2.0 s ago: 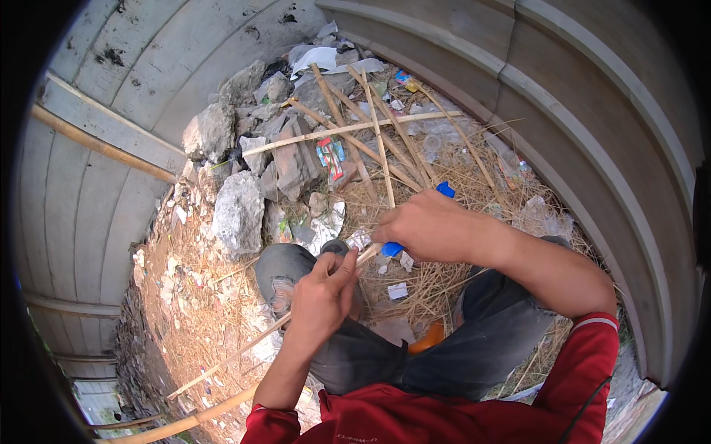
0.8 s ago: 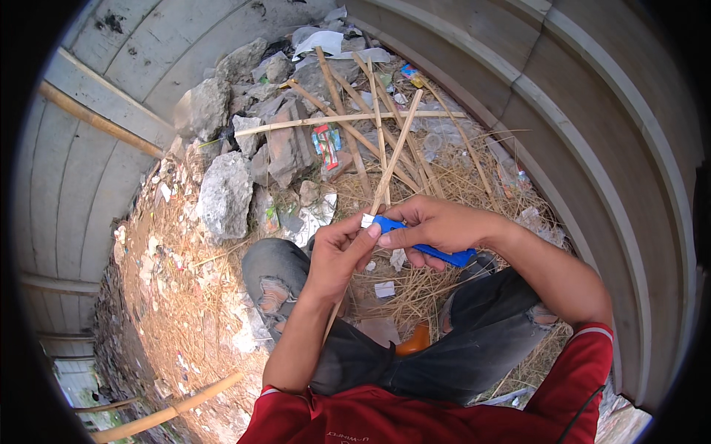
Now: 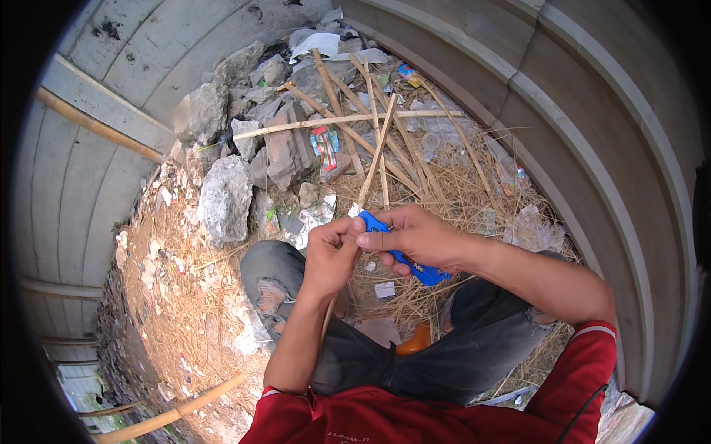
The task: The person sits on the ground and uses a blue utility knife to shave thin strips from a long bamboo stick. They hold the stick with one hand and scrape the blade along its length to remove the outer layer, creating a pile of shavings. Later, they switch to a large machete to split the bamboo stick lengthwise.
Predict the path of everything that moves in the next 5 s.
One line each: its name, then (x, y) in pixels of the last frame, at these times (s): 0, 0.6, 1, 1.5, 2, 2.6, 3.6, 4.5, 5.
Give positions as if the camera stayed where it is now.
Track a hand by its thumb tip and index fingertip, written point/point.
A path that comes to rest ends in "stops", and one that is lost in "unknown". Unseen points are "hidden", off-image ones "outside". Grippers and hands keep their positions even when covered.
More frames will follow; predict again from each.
blue utility knife: (398, 253) (411, 248) (379, 232) (408, 256) (397, 263) (413, 248) (411, 268) (388, 255) (409, 272)
thin shaved bamboo strip: (355, 222) (359, 228) (355, 227) (359, 240) (361, 239) (358, 245) (356, 254) (357, 260) (355, 264)
left hand: (361, 221)/(373, 230) (365, 231)/(383, 228) (362, 220)/(378, 237) (362, 240)/(377, 223) (369, 228)/(380, 237) (361, 241)/(367, 206) (367, 258)/(374, 218) (369, 240)/(378, 249) (359, 252)/(375, 216)
right hand: (362, 242)/(363, 251) (379, 241)/(391, 257) (368, 236)/(375, 257) (374, 239)/(395, 265) (370, 225)/(380, 256) (382, 221)/(397, 254) (376, 259)/(391, 279) (373, 239)/(383, 267) (368, 255)/(393, 280)

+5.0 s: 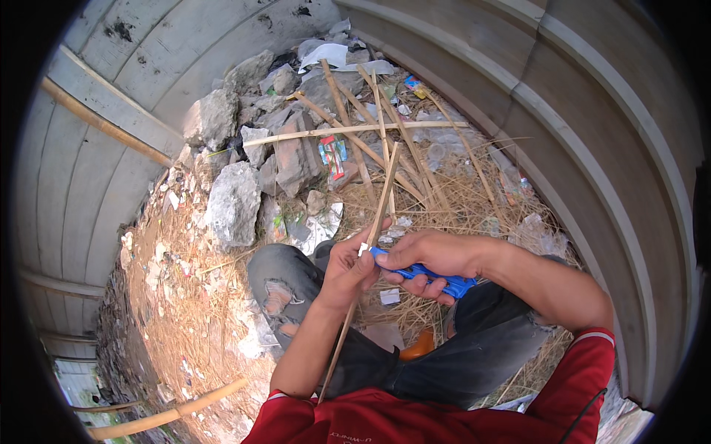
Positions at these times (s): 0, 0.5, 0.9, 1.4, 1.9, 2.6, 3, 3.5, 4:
blue utility knife: (417, 271) (473, 153) (427, 182) (394, 226) (385, 233) (418, 171) (397, 176) (379, 250) (384, 250)
thin shaved bamboo strip: (364, 264) (378, 279) (364, 266) (363, 263) (356, 269) (340, 279) (350, 285) (354, 281) (354, 280)
left hand: (369, 251)/(384, 220) (393, 256)/(404, 245) (367, 242)/(383, 227) (369, 247)/(373, 222) (367, 242)/(373, 229) (349, 253)/(353, 232) (362, 264)/(362, 244) (356, 255)/(375, 246) (354, 254)/(375, 248)
right hand: (378, 255)/(401, 279) (453, 118)/(454, 147) (420, 167)/(423, 196) (393, 228)/(407, 235) (382, 245)/(406, 237) (407, 177)/(429, 183) (399, 189)/(421, 194) (377, 255)/(400, 244) (382, 252)/(406, 244)

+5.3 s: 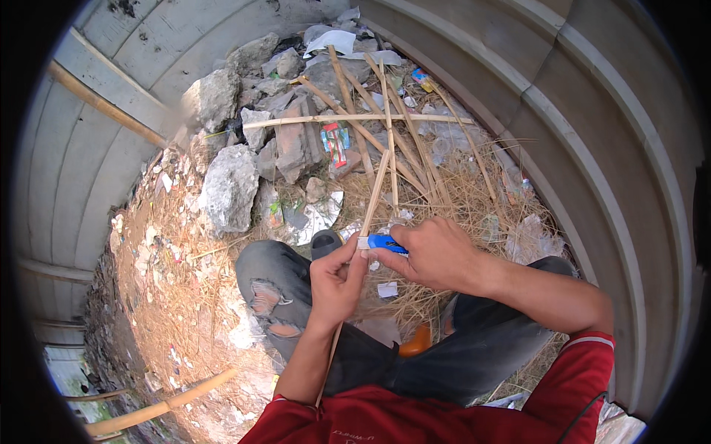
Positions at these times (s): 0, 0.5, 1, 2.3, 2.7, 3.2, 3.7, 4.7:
blue utility knife: (384, 242) (415, 204) (397, 219) (405, 240) (473, 132) (393, 232) (426, 206) (391, 242)
thin shaved bamboo strip: (352, 275) (364, 275) (359, 268) (373, 275) (371, 287) (357, 275) (362, 278) (357, 287)
left hand: (366, 253)/(365, 231) (377, 258)/(375, 238) (375, 253)/(372, 234) (385, 253)/(393, 234) (386, 265)/(384, 245) (375, 258)/(369, 239) (376, 264)/(375, 245) (368, 256)/(381, 247)
right hand: (381, 250)/(409, 241) (409, 211)/(433, 215) (404, 208)/(430, 202) (405, 250)/(427, 237) (450, 147)/(471, 158) (394, 234)/(419, 227) (416, 217)/(436, 215) (386, 253)/(412, 245)

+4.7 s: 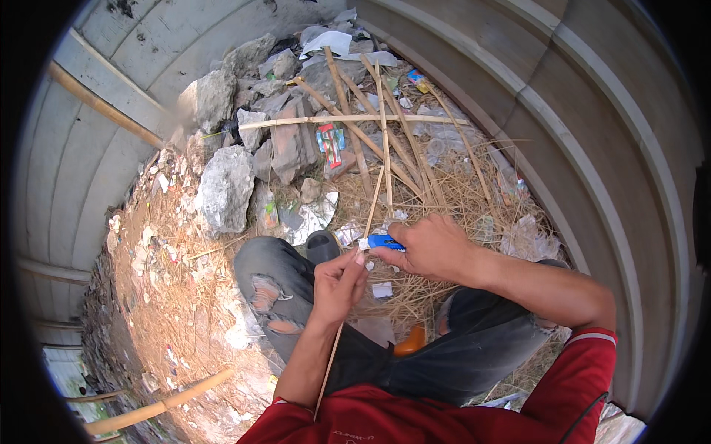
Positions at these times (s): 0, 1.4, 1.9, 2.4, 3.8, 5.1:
blue utility knife: (384, 242) (390, 252) (433, 189) (459, 130) (455, 124) (408, 209)
thin shaved bamboo strip: (351, 286) (358, 285) (362, 288) (366, 297) (362, 295) (366, 276)
left hand: (362, 256)/(374, 247) (364, 257)/(382, 255) (369, 263)/(386, 259) (379, 278)/(389, 268) (373, 270)/(372, 259) (365, 257)/(388, 253)
right hand: (379, 253)/(405, 245) (388, 255)/(412, 250) (426, 196)/(447, 206) (440, 140)/(460, 151) (436, 135)/(457, 153) (387, 231)/(398, 230)

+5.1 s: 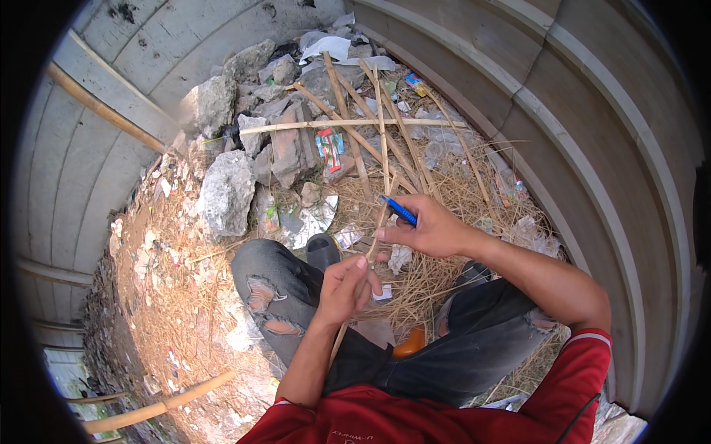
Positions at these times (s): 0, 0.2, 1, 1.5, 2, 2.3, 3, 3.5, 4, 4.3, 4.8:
blue utility knife: (401, 211) (404, 193) (616, 166) (584, 383) (570, 410) (561, 425) (589, 194) (509, 228) (517, 227) (494, 196) (566, 184)
thin shaved bamboo strip: (361, 277) (365, 272) (444, 225) (574, 212) hidden hidden hidden hidden hidden hidden hidden
wide pale bamboo strip: (383, 134) (383, 134) (383, 134) (383, 134) (383, 134) (383, 134) (383, 134) (387, 143) (389, 127) (453, 144) (531, 122)
left hand: (360, 259)/(382, 255) (361, 263)/(384, 260) (235, 297)/(235, 290) (243, 180)/(249, 169) (317, 143)/(318, 136) (379, 187)/(369, 179) (388, 201)/(374, 196) (398, 206)/(397, 205) (426, 216)/(427, 208) (451, 236)/(452, 221) (377, 241)/(377, 230)
right hand: (380, 233)/(392, 231) (383, 209)/(399, 223) (631, 141)/(624, 144) (602, 374)/(599, 375) (544, 409)/(537, 410) (569, 393)/(561, 398) (562, 193)/(560, 196) (487, 232)/(489, 234) (484, 235)/(490, 222) (453, 213)/(473, 175) (539, 175)/(536, 176)

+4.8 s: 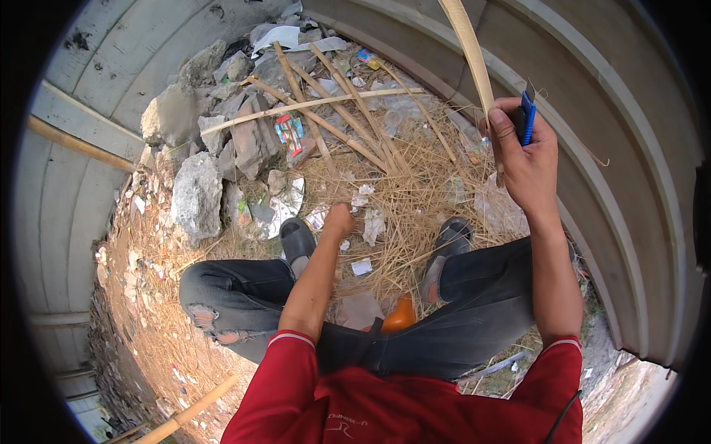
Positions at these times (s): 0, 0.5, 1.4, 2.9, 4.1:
blue utility knife: (526, 119) (569, 129) (572, 137) (561, 134) (588, 118)
wide pale bamboo strip: (475, 61) (527, 56) (507, 75) (508, 62) (578, 56)
brown wooden block: hidden hidden (298, 165) (404, 178) (402, 146)
split bamboo stick: (355, 98) (355, 98) (355, 98) (355, 98) (349, 71)
left hand: (353, 215)/(351, 205) (347, 231)/(353, 220) (229, 197)/(228, 172) (396, 207)/(389, 191) (363, 118)/(349, 107)
right hand: (494, 113)/(492, 116) (533, 115)/(530, 112) (536, 122)/(537, 116) (523, 124)/(525, 122) (561, 108)/(558, 113)

